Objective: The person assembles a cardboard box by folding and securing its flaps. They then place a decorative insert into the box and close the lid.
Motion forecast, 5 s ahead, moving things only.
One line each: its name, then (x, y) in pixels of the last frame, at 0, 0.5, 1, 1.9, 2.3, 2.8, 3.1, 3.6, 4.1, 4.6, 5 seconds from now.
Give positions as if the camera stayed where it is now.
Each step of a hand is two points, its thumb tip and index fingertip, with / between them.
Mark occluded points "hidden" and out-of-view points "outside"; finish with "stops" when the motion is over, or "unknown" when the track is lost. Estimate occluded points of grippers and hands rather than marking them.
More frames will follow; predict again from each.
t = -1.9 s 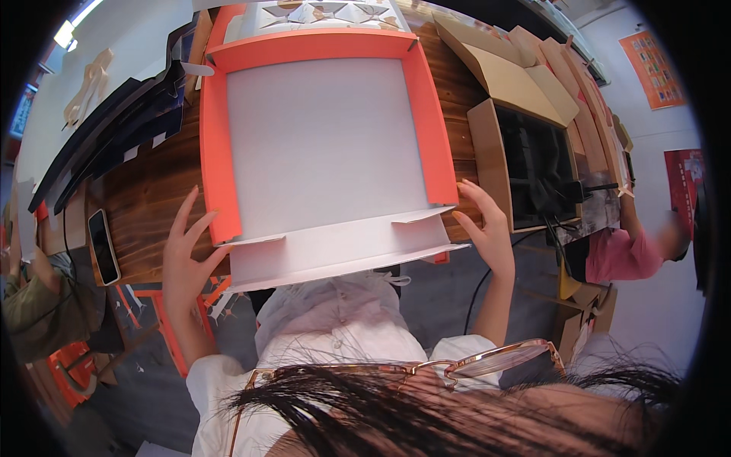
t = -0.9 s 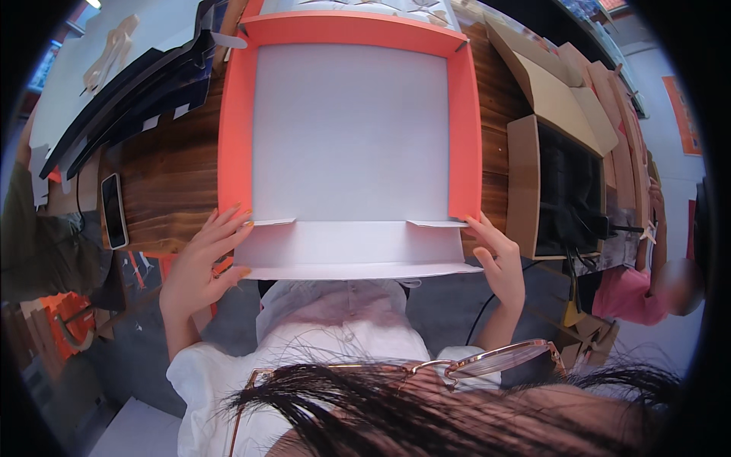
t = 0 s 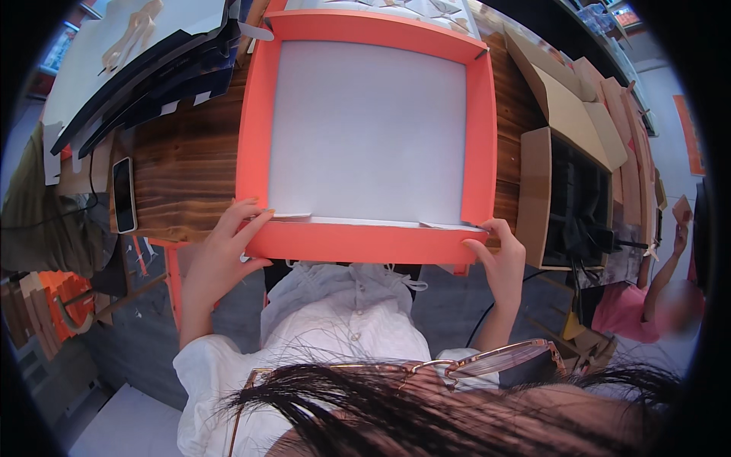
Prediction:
left hand: (265, 264)/(270, 214) (273, 255)/(280, 213) (266, 251)/(277, 208) (308, 209)/(283, 203) (306, 191)/(282, 193) (310, 179)/(290, 175) (292, 240)/(280, 195) (274, 218)/(276, 208) (277, 213)/(275, 209) (270, 235)/(258, 177) (269, 226)/(224, 162)
right hand: (467, 240)/(484, 228) (469, 235)/(485, 228) (436, 257)/(459, 216) (431, 224)/(453, 213) (482, 227)/(502, 203) (466, 235)/(469, 202) (467, 236)/(466, 203) (464, 228)/(462, 214) (454, 229)/(463, 224) (444, 238)/(461, 217) (492, 221)/(511, 190)

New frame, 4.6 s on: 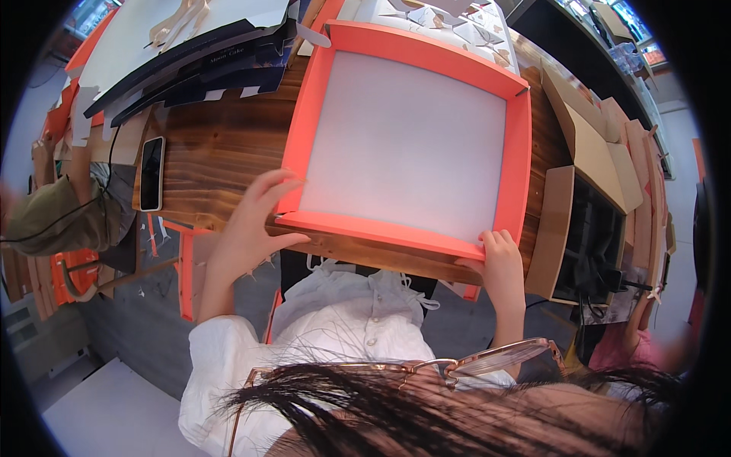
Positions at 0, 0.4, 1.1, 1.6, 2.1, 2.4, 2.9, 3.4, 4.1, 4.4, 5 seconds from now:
coral cardboard box: (405, 144) (415, 151) (419, 152) (418, 154) (416, 149) (415, 149) (415, 149) (421, 164) (410, 193) (414, 195) (407, 187)
left hand: (303, 236)/(301, 178) (301, 228)/(265, 157) (303, 223)/(286, 161) (318, 224)/(291, 161) (302, 183)/(282, 149) (304, 176)/(289, 142) (305, 173)/(288, 145) (290, 202)/(279, 172) (296, 221)/(280, 205) (303, 133)/(298, 109) (315, 68)/(325, 52)
right hand: (466, 262)/(484, 244) (513, 251)/(534, 224) (487, 259)/(520, 227) (488, 257)/(521, 225) (531, 224)/(528, 207) (521, 217)/(518, 199) (506, 214)/(517, 199) (518, 246)/(524, 234) (492, 271)/(506, 267) (541, 213)/(539, 200) (540, 132)/(524, 121)

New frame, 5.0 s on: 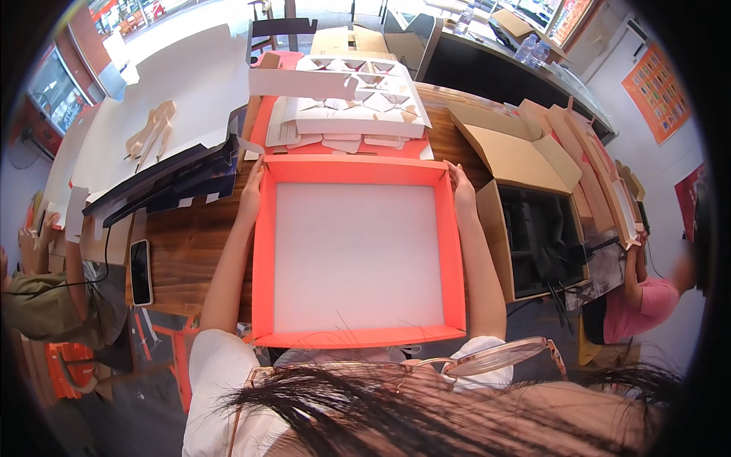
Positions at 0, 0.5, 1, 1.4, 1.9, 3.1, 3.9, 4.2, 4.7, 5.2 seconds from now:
coral cardboard box: (358, 254) (358, 255) (356, 253) (357, 256) (357, 262) (356, 255) (353, 240) (351, 239) (353, 238) (357, 243)
white patterned box insert: (354, 94) (354, 94) (354, 94) (354, 94) (354, 94) (354, 94) (346, 91) (349, 93) (370, 57) (485, 28)
left hand: (261, 170)/(266, 155) (272, 163)/(271, 156) (282, 166)/(273, 160) (283, 164)/(275, 161) (283, 163)/(274, 154) (286, 164)/(285, 160) (291, 162)/(289, 158) stops
right hand: (458, 164)/(443, 161) (446, 166)/(441, 167) (438, 168)/(440, 168) (433, 170)/(441, 166) (430, 170)/(436, 167) (415, 158)/(429, 137) (354, 137)/(356, 107) (357, 137)/(358, 113) (390, 69)/(394, 63) (518, 25)/(509, 26)

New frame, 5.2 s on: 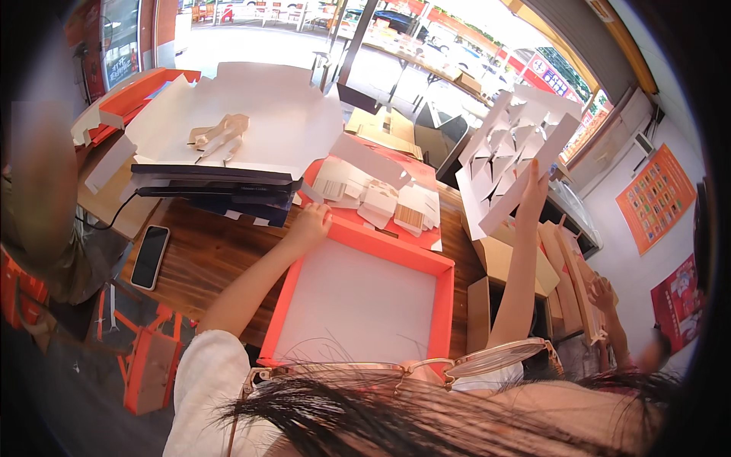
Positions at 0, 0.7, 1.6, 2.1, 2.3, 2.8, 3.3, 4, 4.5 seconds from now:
coral cardboard box: (360, 306) (385, 244) (385, 244) (385, 244) (385, 244) (385, 244) (385, 244) (385, 244) (373, 312)
white patterned box insert: (514, 158) (497, 267) (379, 292) (381, 322) (378, 331) (373, 327) (371, 327) (383, 315) (388, 320)
left hand: (330, 217)/(328, 213) (359, 200)/(379, 181) (242, 199)/(256, 188) (298, 238)/(307, 247) (300, 260)/(295, 276) (311, 254)/(292, 260) (310, 256)/(294, 248) (284, 344)/(289, 301) (276, 387)/(288, 326)
right hand: (538, 160)/(531, 158) (422, 315)/(452, 257) (486, 279)/(506, 257) (457, 300)/(454, 291) (450, 308)/(445, 302) (439, 300)/(434, 307) (431, 290)/(448, 300) (455, 342)/(464, 329) (437, 408)/(455, 354)

